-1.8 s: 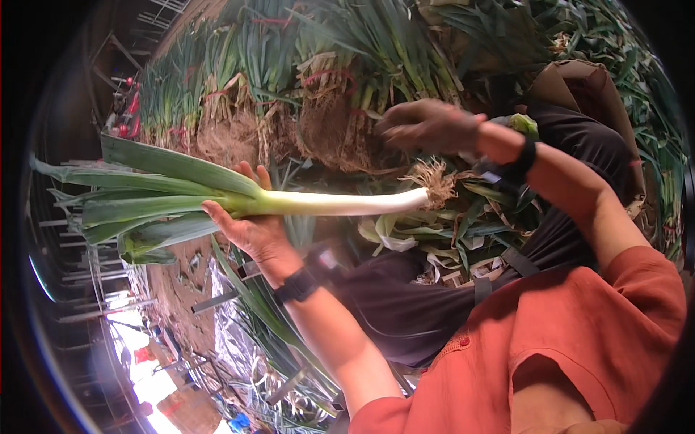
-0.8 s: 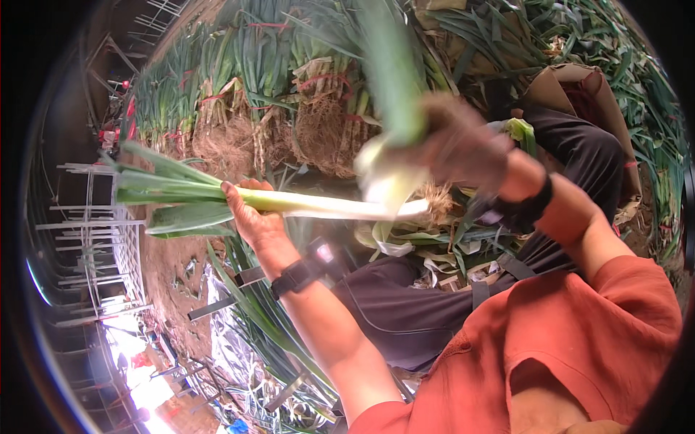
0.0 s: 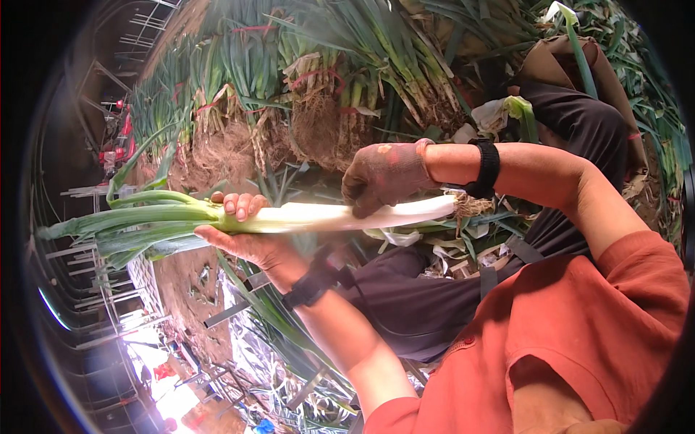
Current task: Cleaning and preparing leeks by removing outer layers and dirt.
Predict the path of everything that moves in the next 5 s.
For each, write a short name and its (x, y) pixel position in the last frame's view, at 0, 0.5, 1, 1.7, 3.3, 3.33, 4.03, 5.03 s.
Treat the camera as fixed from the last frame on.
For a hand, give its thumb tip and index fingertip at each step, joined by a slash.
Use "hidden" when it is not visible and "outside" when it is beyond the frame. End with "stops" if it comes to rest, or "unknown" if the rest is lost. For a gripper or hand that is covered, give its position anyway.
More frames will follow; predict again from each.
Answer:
thick leek with long white stalk: (250, 219) (249, 220) (241, 240) (335, 95) (255, 178) (244, 176) (242, 106) (192, 102)
white leek skin strip: (326, 212) (330, 195) (436, 156) (519, 137) hidden hidden hidden hidden
left hand: (196, 233)/(214, 198) (197, 236)/(215, 194) (189, 278)/(200, 213) (364, 62)/(357, 67) (271, 173)/(281, 157) (257, 183)/(274, 153) (311, 173)/(302, 160) (343, 175)/(347, 170)
right hand: (358, 217)/(357, 212) (360, 189)/(369, 187) (435, 138)/(436, 133) (388, 54)/(330, 42) (349, 201)/(319, 153) (345, 203)/(316, 155) (332, 190)/(311, 131) (309, 178)/(284, 143)

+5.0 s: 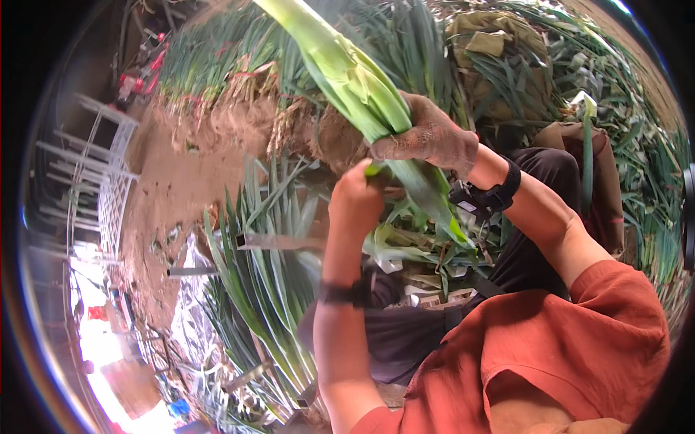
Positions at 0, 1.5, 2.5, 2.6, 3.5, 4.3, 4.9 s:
thick leek with long white stalk: (317, 41) (210, 333) (280, 340) stops
left hand: (384, 166)/(385, 166) (279, 321)/(268, 323) (287, 346)/(272, 353) (286, 347)/(273, 356) (302, 367)/(296, 371) (329, 404)/(328, 409) (332, 399)/(331, 405)
right hand: (380, 146)/(365, 114) (200, 284)/(176, 294) (260, 299)/(262, 315) (260, 299)/(263, 314) (259, 300)/(260, 310) (266, 293)/(264, 307) (268, 296)/(266, 305)

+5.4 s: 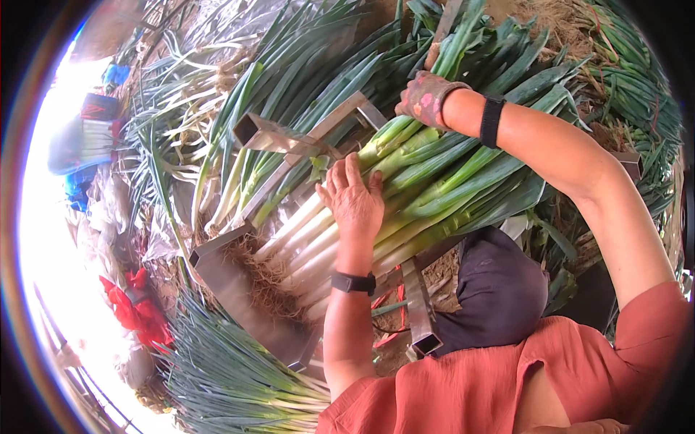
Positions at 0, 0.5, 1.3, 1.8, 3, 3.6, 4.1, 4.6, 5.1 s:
thick leek with long white stalk: (367, 155) (385, 142) (400, 129) (433, 123) (433, 123) hidden hidden hidden hidden
left hand: (375, 174)/(351, 154) (374, 178)/(353, 154) (358, 174)/(338, 155) (339, 163)/(330, 140) (350, 167)/(332, 147) (672, 300)/(681, 243) (651, 323)/(646, 304) (641, 317)/(636, 296) (643, 224)/(641, 219)
right hand: (432, 118)/(411, 114) (431, 121)/(405, 107) (431, 86)/(439, 69) (641, 161)/(620, 165) unknown

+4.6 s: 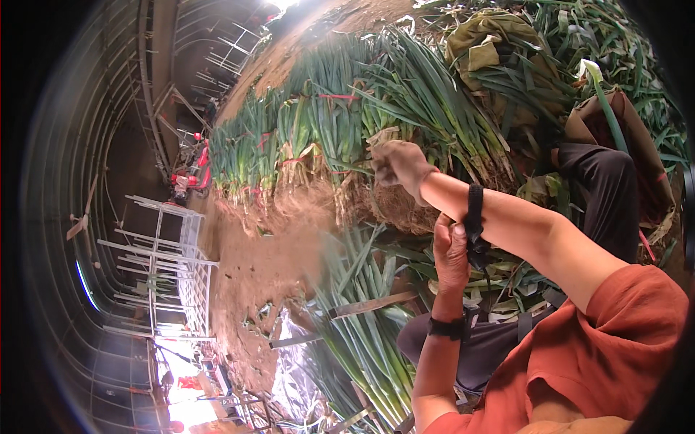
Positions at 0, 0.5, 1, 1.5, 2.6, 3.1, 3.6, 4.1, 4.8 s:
left hand: (456, 227)/(458, 204) (388, 233)/(389, 225) (371, 235)/(372, 236) (384, 230)/(383, 231) (435, 242)/(435, 242) (397, 244)/(401, 243) (428, 231)/(428, 231) (389, 237)/(394, 231) (396, 238)/(399, 233)
right hand: (378, 147)/(376, 155) (410, 204)/(407, 204) (436, 319)/(422, 292) (440, 319)/(430, 300) (450, 295)/(449, 271) (446, 298)/(438, 275) (451, 286)/(451, 265) (461, 248)/(455, 234) (490, 185)/(492, 184)

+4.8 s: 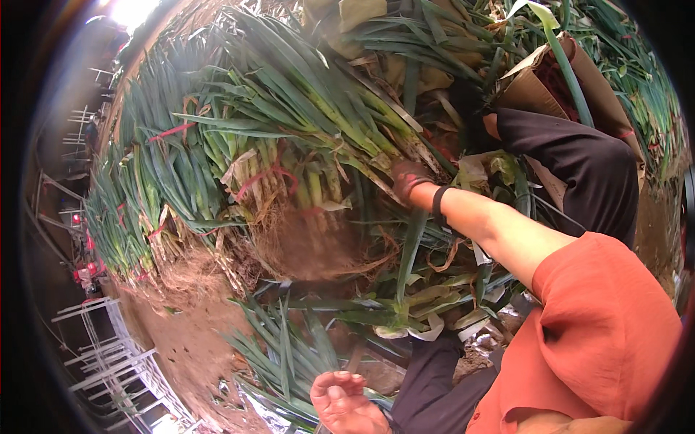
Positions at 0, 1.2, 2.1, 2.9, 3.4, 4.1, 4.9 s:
leek with dirty stalk and roots: (364, 141) (356, 292) (365, 291) (310, 367) (315, 341) (283, 383) (297, 378)
left hand: (331, 392)/(328, 376) (320, 283)/(331, 264) (444, 282)/(452, 275) (244, 380)/(244, 354) (255, 389)/(257, 367) (264, 376)/(269, 366) (294, 367)/(290, 347)
right hand: (403, 184)/(405, 180) (449, 298)/(446, 278) (447, 309)/(437, 297) (461, 319)/(443, 307) (376, 428)/(365, 405) (415, 420)/(403, 407) (377, 371)/(374, 334)

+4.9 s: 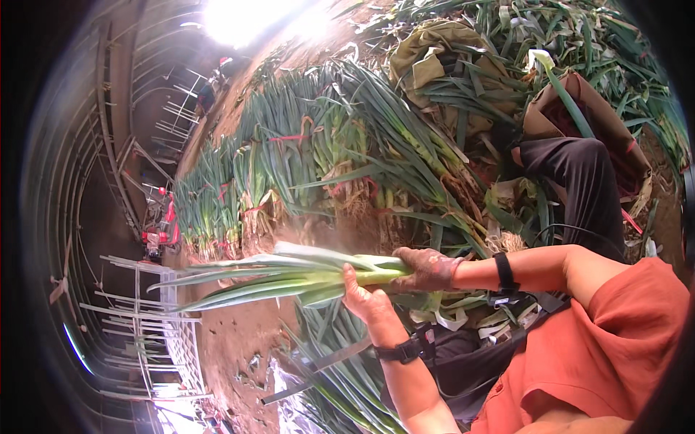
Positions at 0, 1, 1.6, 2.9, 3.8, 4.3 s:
leek with dirty stalk and roots: (342, 277) (317, 319) (341, 299) (335, 296) (326, 312) (318, 310)
long pale green leek leaf: hidden hidden hidden (408, 341) (489, 273) (525, 233)
left hand: (344, 266)/(345, 262) (289, 314)/(289, 308) (332, 282)/(329, 275) (297, 294)/(299, 287) (273, 312)/(283, 316) (282, 305)/(279, 310)
right hand: (396, 281)/(401, 260) (514, 224)/(515, 220) (358, 303)/(350, 295) (499, 299)/(491, 293) (441, 273)/(438, 242) (438, 280)/(441, 278)

